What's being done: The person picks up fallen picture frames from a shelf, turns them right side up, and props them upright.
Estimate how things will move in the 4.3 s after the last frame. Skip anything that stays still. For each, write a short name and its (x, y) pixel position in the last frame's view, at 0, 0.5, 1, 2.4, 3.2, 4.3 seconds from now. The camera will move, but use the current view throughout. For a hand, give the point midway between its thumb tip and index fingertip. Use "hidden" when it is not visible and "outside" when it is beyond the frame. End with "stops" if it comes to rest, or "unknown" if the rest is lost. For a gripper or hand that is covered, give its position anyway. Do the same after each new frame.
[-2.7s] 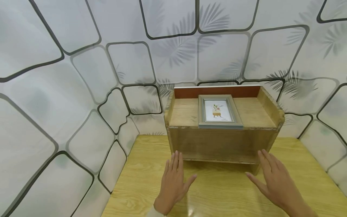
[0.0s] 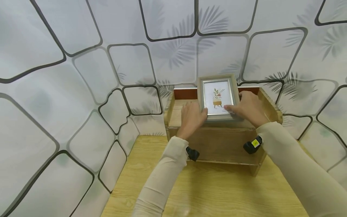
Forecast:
silver picture frame with plant print: (218, 98) (219, 89) stops
left hand: (203, 111) (205, 104) (203, 99) (201, 97) (202, 98) (202, 101)
right hand: (231, 103) (235, 92) (236, 93) (229, 62) (210, 71) unknown

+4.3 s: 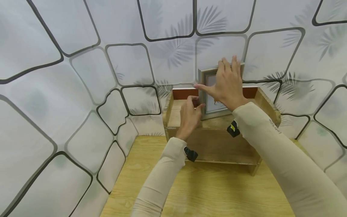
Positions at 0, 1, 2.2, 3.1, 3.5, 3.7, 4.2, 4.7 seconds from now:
silver picture frame with plant print: (219, 92) (224, 91) (228, 94) (223, 93) (219, 94) (218, 95) (215, 95) (215, 93)
left hand: (201, 101) (215, 104) (220, 103) (208, 105) (201, 106) (200, 106) (200, 106) (213, 99)

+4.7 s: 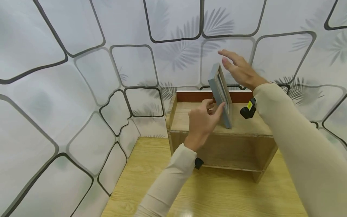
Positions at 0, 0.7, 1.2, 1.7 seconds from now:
left hand: (218, 103) (221, 110) (214, 108) (212, 105)
right hand: (220, 55) (215, 66) (222, 67) (231, 66)

